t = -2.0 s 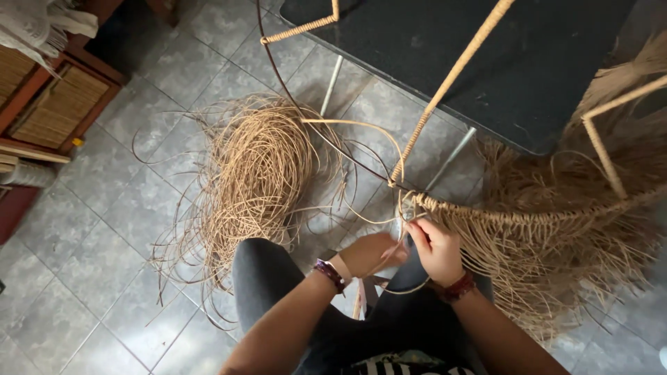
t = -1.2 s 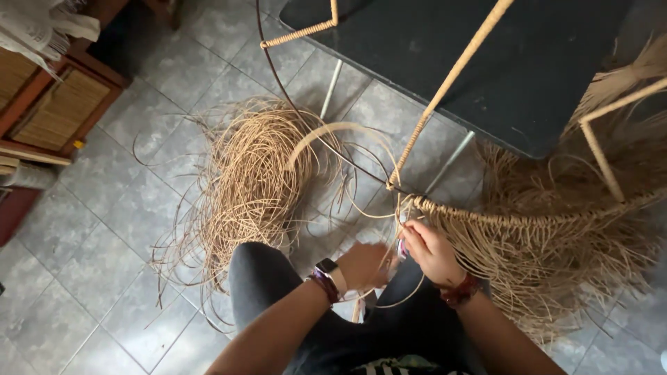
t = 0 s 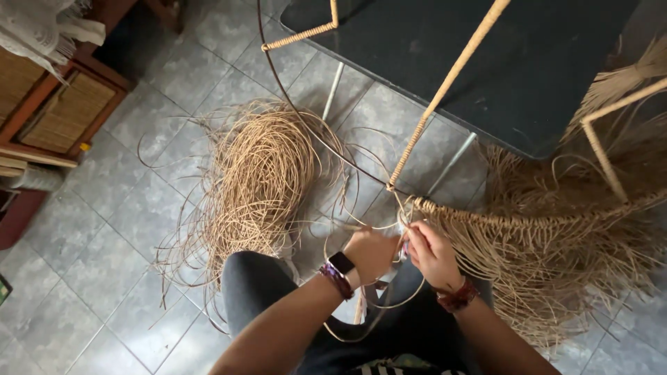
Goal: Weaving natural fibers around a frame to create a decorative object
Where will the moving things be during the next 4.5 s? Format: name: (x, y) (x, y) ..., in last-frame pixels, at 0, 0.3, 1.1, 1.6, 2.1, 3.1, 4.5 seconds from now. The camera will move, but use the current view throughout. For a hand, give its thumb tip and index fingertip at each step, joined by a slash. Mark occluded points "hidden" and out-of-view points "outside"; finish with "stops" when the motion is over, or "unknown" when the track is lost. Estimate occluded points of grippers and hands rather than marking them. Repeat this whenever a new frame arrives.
tan fiber strand: (388, 273) (393, 268) (405, 233) (407, 231) (405, 236) (404, 259) hidden
left hand: (395, 240)/(390, 245) (406, 239)/(399, 229) (411, 193)/(404, 192) (412, 163)/(407, 161) (387, 194)/(382, 199) (402, 245)/(414, 232) (372, 221)/(375, 233)
right hand: (408, 232)/(403, 234) (404, 234)/(406, 230) (417, 226)/(414, 229) (413, 242)/(411, 244) (407, 247)/(398, 247) (409, 203)/(415, 198) (398, 201)/(418, 179)

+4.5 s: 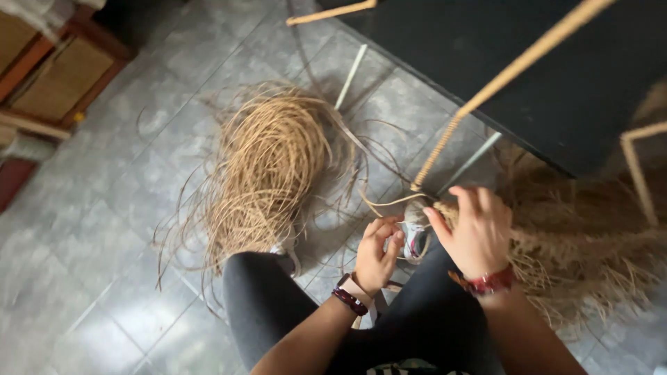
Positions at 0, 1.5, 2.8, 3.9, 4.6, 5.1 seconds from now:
tan fiber strand: hidden (246, 177) (342, 223) (329, 259) (300, 250) (348, 240)
left hand: (401, 231)/(401, 243) (235, 201)/(266, 197) (317, 300)/(331, 278) (295, 197)/(307, 193) (290, 220)/(304, 242) (331, 251)/(343, 224)
right hand: (429, 211)/(452, 190) (252, 185)/(251, 185) (363, 212)/(370, 234) (343, 278)/(342, 285) (365, 266)/(340, 264) (360, 255)/(357, 276)

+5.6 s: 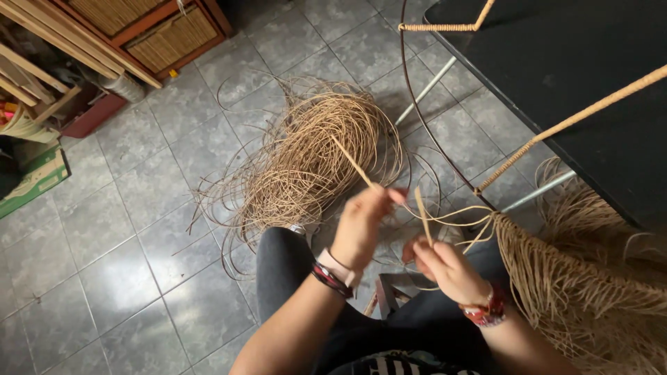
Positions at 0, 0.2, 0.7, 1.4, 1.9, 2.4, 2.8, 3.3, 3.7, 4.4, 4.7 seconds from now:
tan fiber strand: (406, 210) (398, 218) (430, 237) (372, 265) (367, 253) (302, 248) (342, 256) (409, 230) (424, 222) (393, 162) (395, 161)
left hand: (383, 186)/(403, 202) (383, 184)/(403, 187) (442, 252)/(459, 248) (461, 297)/(490, 267) (500, 332)/(520, 268) (472, 315)/(491, 252) (446, 289)/(438, 242) (385, 228)/(375, 224) (390, 217)/(395, 205) (448, 213)/(469, 205) (458, 206)/(468, 201)
right hand: (419, 247)/(407, 262) (419, 250)/(402, 265) (422, 264)/(425, 282) (481, 298)/(474, 300) (501, 307)/(502, 313) (476, 295)/(476, 296) (469, 274)/(472, 278) (508, 281)/(503, 292) (511, 265)/(501, 262) (499, 203)/(500, 201) (493, 199)/(495, 207)

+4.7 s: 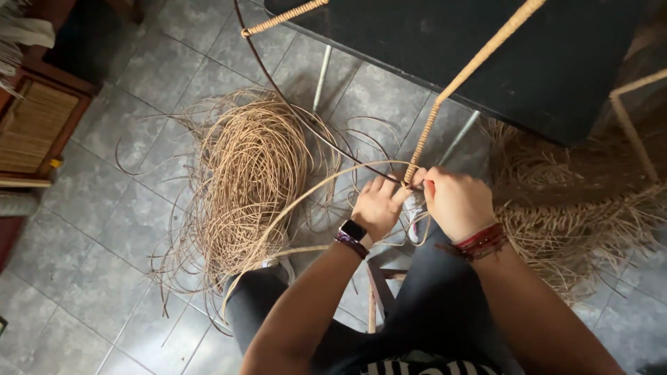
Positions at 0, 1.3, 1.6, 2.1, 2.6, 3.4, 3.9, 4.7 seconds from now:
tan fiber strand: (318, 185) (335, 191) (344, 191) (341, 195) (315, 205) (425, 168) (423, 181) (413, 259)
left hand: (402, 198)/(408, 190) (434, 192)/(428, 177) (422, 238)/(421, 229) (415, 237)/(406, 225) (418, 229)/(407, 237) (396, 261)/(380, 270) (424, 253)/(425, 233) (397, 249)/(392, 251)
right hand: (430, 181)/(436, 187) (429, 215)/(430, 211) (431, 224)/(425, 226) (424, 226)/(426, 221) (427, 223)/(426, 221) (429, 219)/(423, 220) (426, 220)/(424, 219) (424, 225)/(418, 224)

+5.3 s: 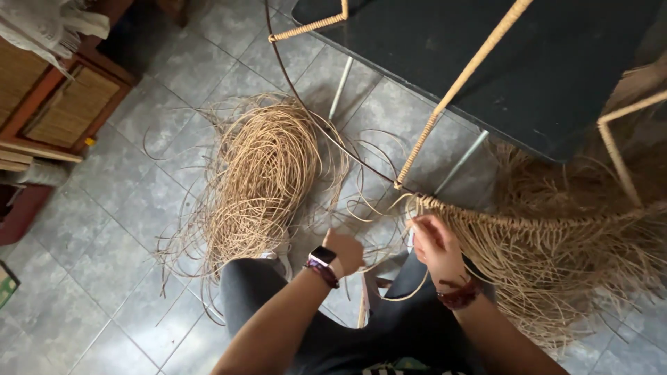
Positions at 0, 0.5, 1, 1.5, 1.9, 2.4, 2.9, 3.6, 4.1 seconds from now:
tan fiber strand: (404, 260) (414, 239) (418, 224) (412, 230) (396, 245) (410, 198) hidden hidden hidden
left hand: (407, 240)/(399, 223) (421, 197)/(414, 194) (426, 164)/(419, 166) (418, 156)/(413, 162) (397, 241)/(399, 258) (392, 215)/(407, 201) (379, 237)/(387, 236) (248, 200)/(253, 194) (250, 203)/(254, 198)
right hand: (415, 224)/(412, 221) (430, 219)/(425, 215) (419, 237)/(417, 237) (411, 245)/(411, 243) (386, 270)/(388, 278) (414, 199)/(420, 192) (380, 211)/(378, 203) (275, 190)/(273, 188) (269, 184)/(270, 181)

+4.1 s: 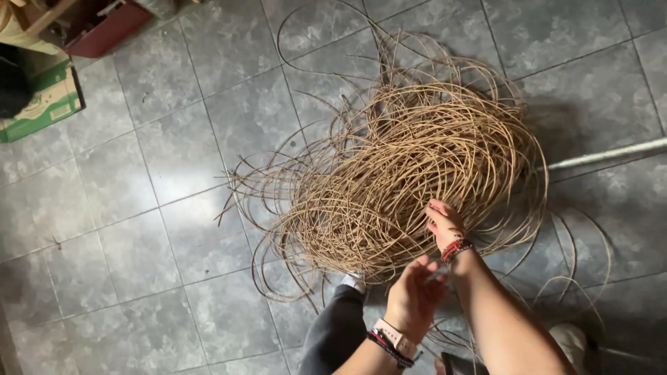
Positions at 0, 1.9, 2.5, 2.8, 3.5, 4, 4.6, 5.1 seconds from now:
tan fiber strand: (430, 203) outside outside outside outside outside outside outside
left hand: (418, 262)/(428, 260) outside outside outside outside outside outside unknown
right hand: (428, 210)/(428, 201) outside outside outside outside outside outside outside

